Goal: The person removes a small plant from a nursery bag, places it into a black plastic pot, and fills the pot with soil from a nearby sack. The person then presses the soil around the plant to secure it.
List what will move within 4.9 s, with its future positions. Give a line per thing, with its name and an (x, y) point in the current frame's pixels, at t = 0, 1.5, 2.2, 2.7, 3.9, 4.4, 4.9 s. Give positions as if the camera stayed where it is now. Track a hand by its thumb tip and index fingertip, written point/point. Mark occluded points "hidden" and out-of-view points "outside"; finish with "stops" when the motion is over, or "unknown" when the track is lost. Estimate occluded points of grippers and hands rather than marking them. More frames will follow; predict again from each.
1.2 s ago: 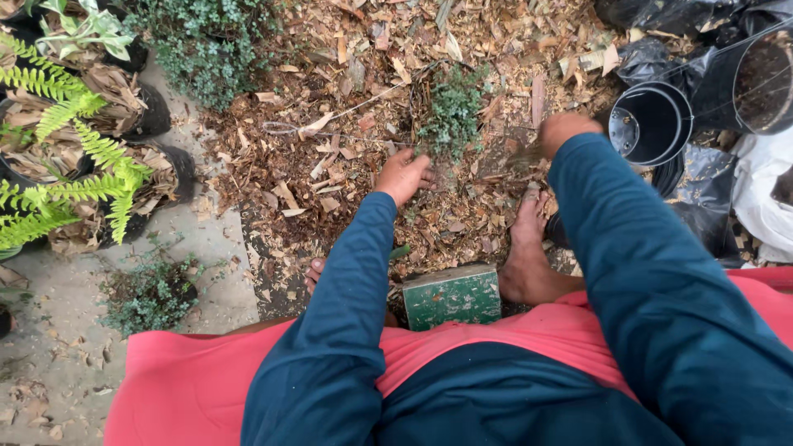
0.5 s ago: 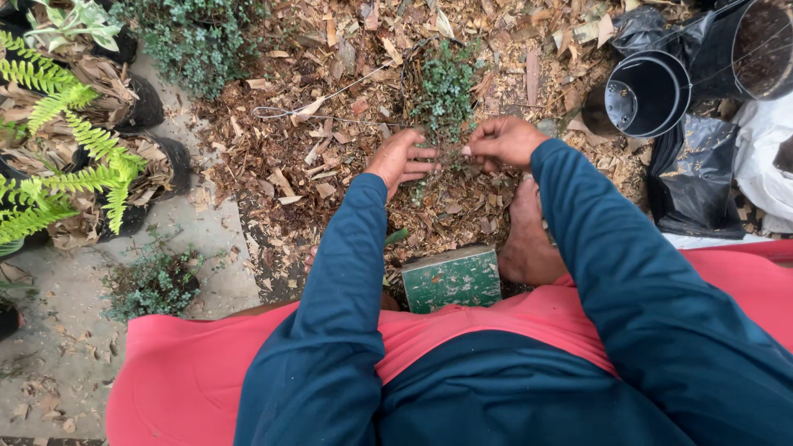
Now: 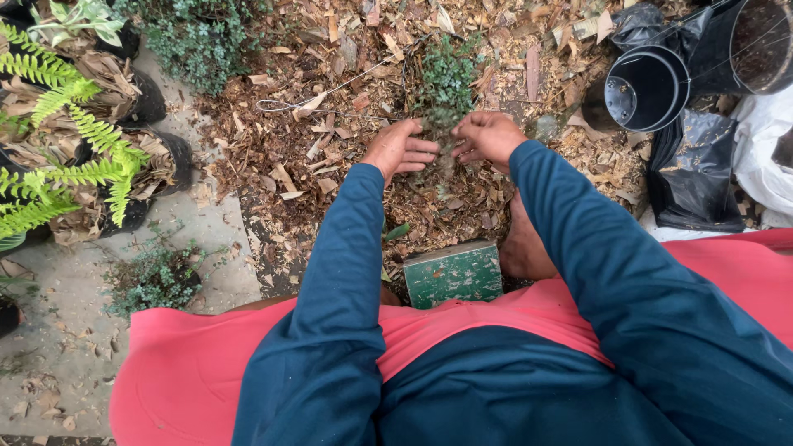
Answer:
small leafy plant sprig: (442, 149) (456, 123) (454, 101) (454, 100) hidden hidden hidden
handful of brown wood chips: hidden hidden hidden hidden (497, 172) (471, 147) (450, 103)
left hand: (413, 122)/(421, 124) (448, 142)/(442, 131) (455, 112)/(451, 111) (445, 121)/(444, 91) (446, 96)/(430, 89) (448, 95)/(431, 86) (444, 91)/(431, 81)
right hand: (457, 130)/(455, 134) (471, 135)/(470, 126) (464, 107)/(465, 101) (464, 109)/(468, 95) (471, 220)/(465, 169) (473, 167)/(485, 129) (458, 133)/(451, 104)

